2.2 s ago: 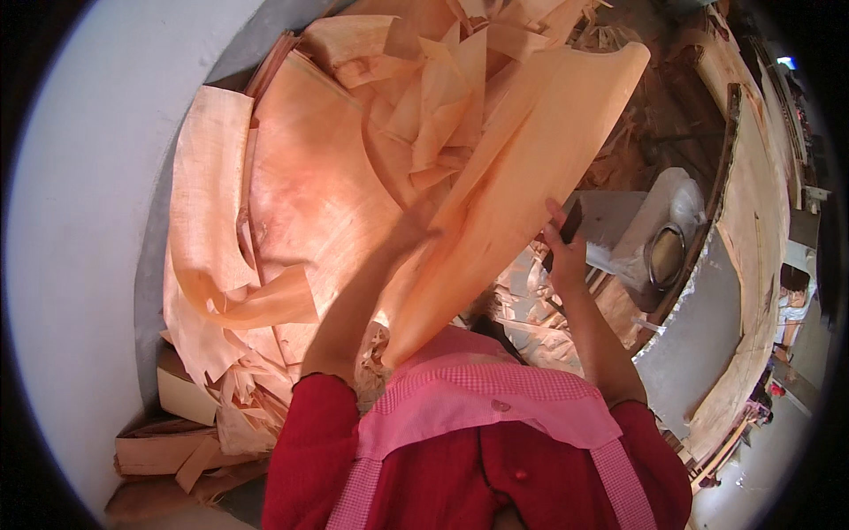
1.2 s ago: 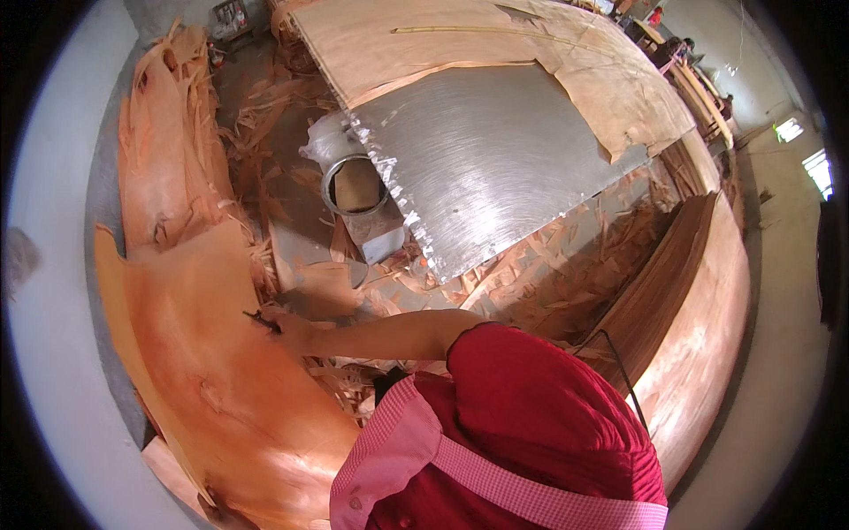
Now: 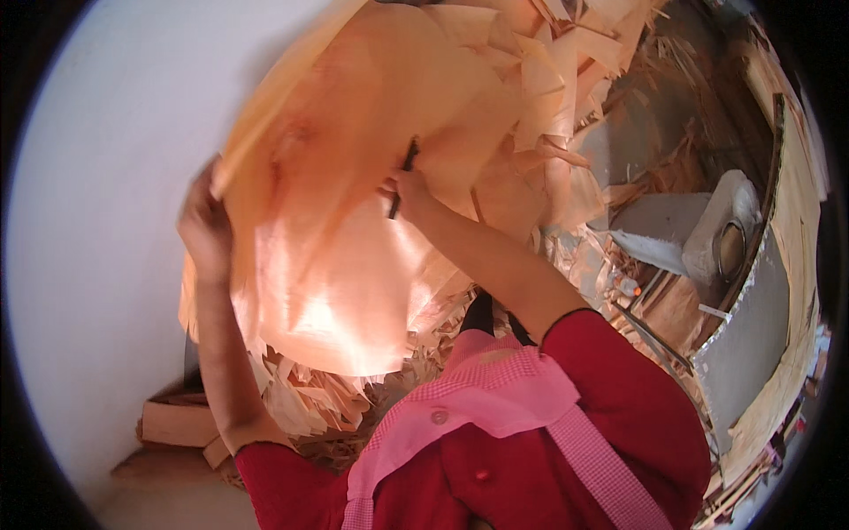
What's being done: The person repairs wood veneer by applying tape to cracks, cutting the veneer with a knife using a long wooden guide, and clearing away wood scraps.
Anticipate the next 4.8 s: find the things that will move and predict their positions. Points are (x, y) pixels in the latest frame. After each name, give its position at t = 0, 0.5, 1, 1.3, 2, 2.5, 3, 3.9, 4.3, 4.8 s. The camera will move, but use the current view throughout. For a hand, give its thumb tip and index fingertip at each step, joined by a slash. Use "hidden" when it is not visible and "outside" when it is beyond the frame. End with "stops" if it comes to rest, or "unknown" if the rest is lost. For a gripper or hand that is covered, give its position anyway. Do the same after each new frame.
black utility knife: (403, 176) (523, 218) (504, 217) (453, 210) (509, 225) (504, 224) (504, 222) (468, 216) (448, 198) (471, 207)
orange veneer sheet with knot: (352, 179) (388, 163) (365, 177) (357, 175) (211, 122) (245, 112) (252, 113) (289, 131) (331, 170) (331, 170)
bunch of loose veneer sheets: (507, 103) (507, 103) (507, 103) (484, 169) (296, 153) (259, 159) (301, 128) (355, 122) (404, 169) (404, 169)
curling veneer sheet with knot: hidden hidden hidden hidden (393, 249) (348, 171) (375, 206) (398, 211) (427, 205) (436, 215)
left hand: (227, 186)/(226, 165) (330, 215)/(322, 189) (466, 273)/(450, 243) (438, 244)/(426, 233) (256, 147)/(243, 154) (365, 207)/(347, 182) (267, 186)/(253, 176) (331, 208)/(328, 187) (425, 219)/(424, 205) (437, 219)/(443, 222)
right hand: (388, 167)/(391, 160) (505, 216)/(507, 214) (492, 218)/(495, 219) (444, 217)/(441, 210) (494, 227)/(494, 227) (490, 224)/(493, 229) (491, 224)/(491, 230) (455, 224)/(459, 224) (432, 210)/(439, 206) (448, 212)/(461, 206)

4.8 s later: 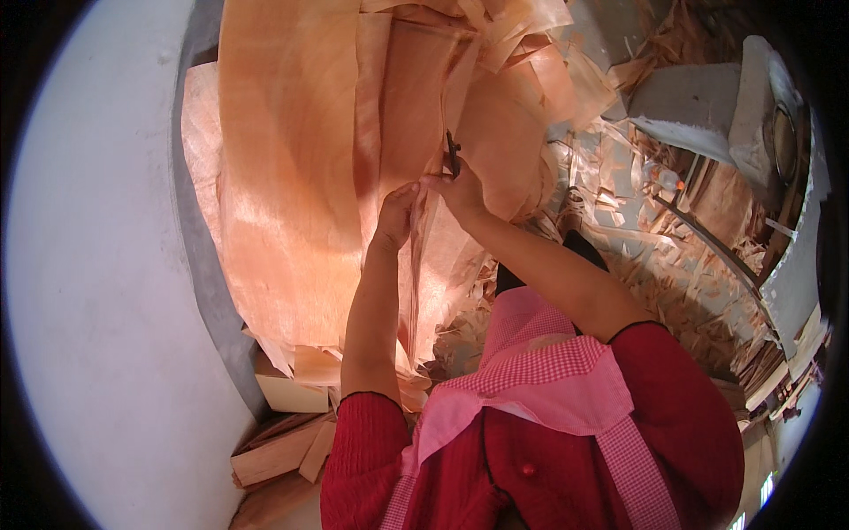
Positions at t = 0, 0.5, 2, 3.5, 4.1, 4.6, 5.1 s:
black utility knife: (452, 158) (494, 183) (271, 279) hidden hidden hidden hidden
curling veneer sheet with knot: (422, 172) (432, 185) (358, 204) hidden hidden hidden hidden
left hand: (416, 187)/(425, 187) (397, 187)/(399, 187) (287, 263)/(286, 237) (704, 365)/(723, 306) unknown
right hand: (425, 176)/(441, 159) (471, 180)/(476, 178) (246, 303)/(250, 284) unknown

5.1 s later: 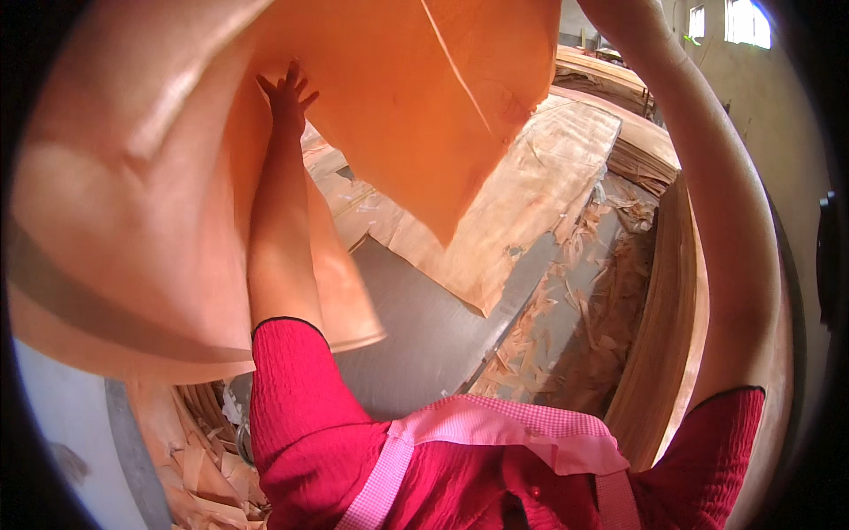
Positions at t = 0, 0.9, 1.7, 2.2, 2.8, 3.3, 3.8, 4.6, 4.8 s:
black utility knife: hidden (435, 282) (486, 310) (450, 278) (428, 265) (436, 270) (416, 265) (562, 148) (558, 158)
curling veneer sheet with knot: (332, 119) (381, 259) (399, 302) (400, 301) (358, 276) (356, 282) (332, 262) (494, 161) (510, 145)
large smooth veneer sheet: (159, 225) (438, 228) (318, 217) (318, 217) (318, 217) (318, 217) (318, 217) (421, 298) (421, 324)
left hand: (301, 65)/(263, 79) (355, 361)/(349, 356) (407, 405)/(393, 392) (479, 390)/(443, 375) (377, 328)/(345, 316) (343, 319)/(327, 314) (332, 298)/(323, 286) (432, 432)/(407, 438) (425, 484)/(414, 503)
right hand: outside (445, 269)/(429, 277) (493, 307)/(483, 303) (466, 281)/(455, 281) (425, 272)/(420, 271) (421, 268)/(419, 274) (402, 267)/(401, 268) (556, 136)/(549, 138) (558, 141)/(550, 150)

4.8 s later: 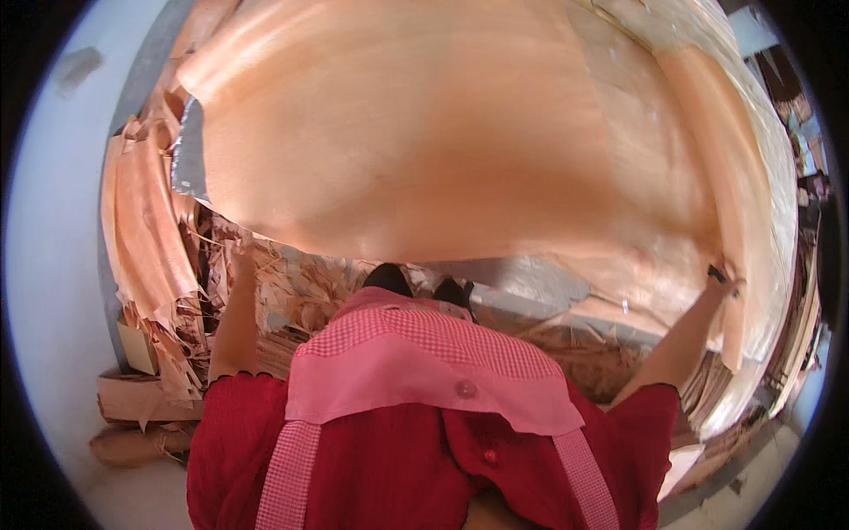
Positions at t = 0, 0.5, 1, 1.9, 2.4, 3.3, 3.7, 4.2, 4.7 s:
black utility knife: (720, 277) (625, 221) (642, 229) (354, 167) (501, 114) outside outside (376, 68) (447, 228)
large smooth veneer sheet: (405, 139) (365, 110) (357, 96) (285, 67) (308, 14) (280, 14) (272, 49) (324, 48) (316, 72)
left hand: (248, 242)/(233, 242) (248, 217)/(250, 217) (241, 218)/(246, 221) (148, 51)/(159, 39) (202, 77)/(168, 59) (195, 176)/(201, 173) (199, 188)/(203, 193) (208, 184)/(211, 187) (191, 154)/(198, 148)
right hand: (742, 278)/(730, 262) (608, 230)/(630, 227) (626, 236)/(631, 242) (376, 168)/(339, 139) (466, 72)/(460, 48) unknown

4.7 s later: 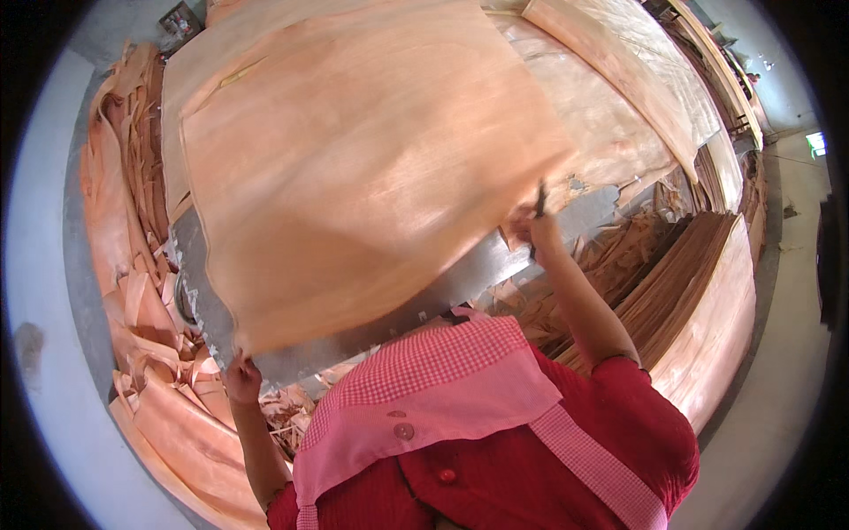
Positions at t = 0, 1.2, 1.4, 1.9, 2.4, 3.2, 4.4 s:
black utility knife: (537, 219) (507, 224) (523, 255) (525, 267) (489, 268) (488, 273) (480, 271)
large smooth veneer sheet: (365, 172) (346, 191) (337, 183) (330, 190) (310, 204) (314, 205) (354, 216)
left hand: (237, 353)/(240, 343) (227, 274)/(218, 248) (224, 281)/(218, 261) (230, 283)/(224, 257) (214, 301)/(206, 280) (213, 308)/(209, 299) (210, 328)/(206, 317)
right hand: (514, 218)/(509, 212) (497, 233)/(500, 219) (505, 249)/(508, 235) (507, 263)/(509, 250) (473, 269)/(474, 256) (472, 274)/(474, 262) (470, 284)/(475, 282)

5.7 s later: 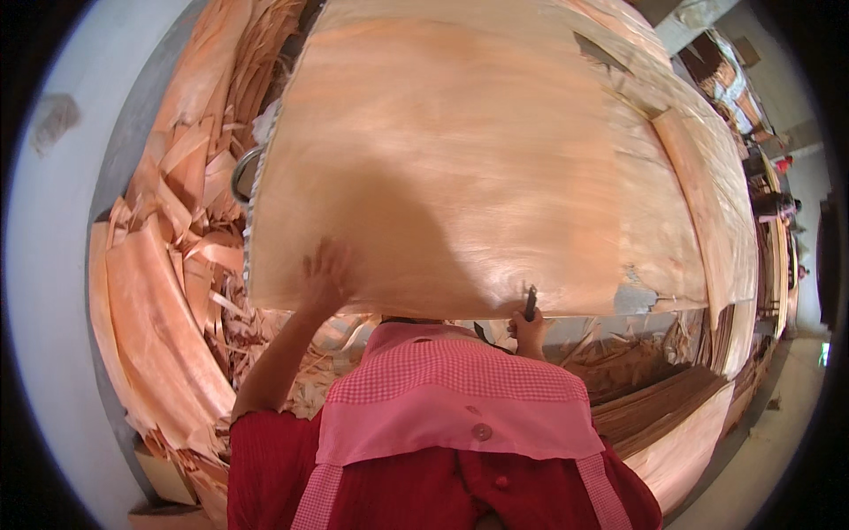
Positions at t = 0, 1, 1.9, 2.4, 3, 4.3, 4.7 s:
black utility knife: (529, 306) (453, 200) (430, 200) (428, 199) (424, 150) (352, 86) (413, 79)
left hand: (349, 283)/(344, 246) (327, 115)/(315, 99) (286, 124)/(283, 133) (289, 104)/(279, 111) (374, 113)/(371, 93) (320, 103)/(309, 89) (328, 100)/(317, 85)
right hand: (516, 310)/(520, 312) (447, 187)/(442, 197) (425, 183)/(420, 193) (421, 186)/(417, 196) (418, 140)/(414, 153) (346, 97)/(347, 97) (395, 84)/(393, 84)

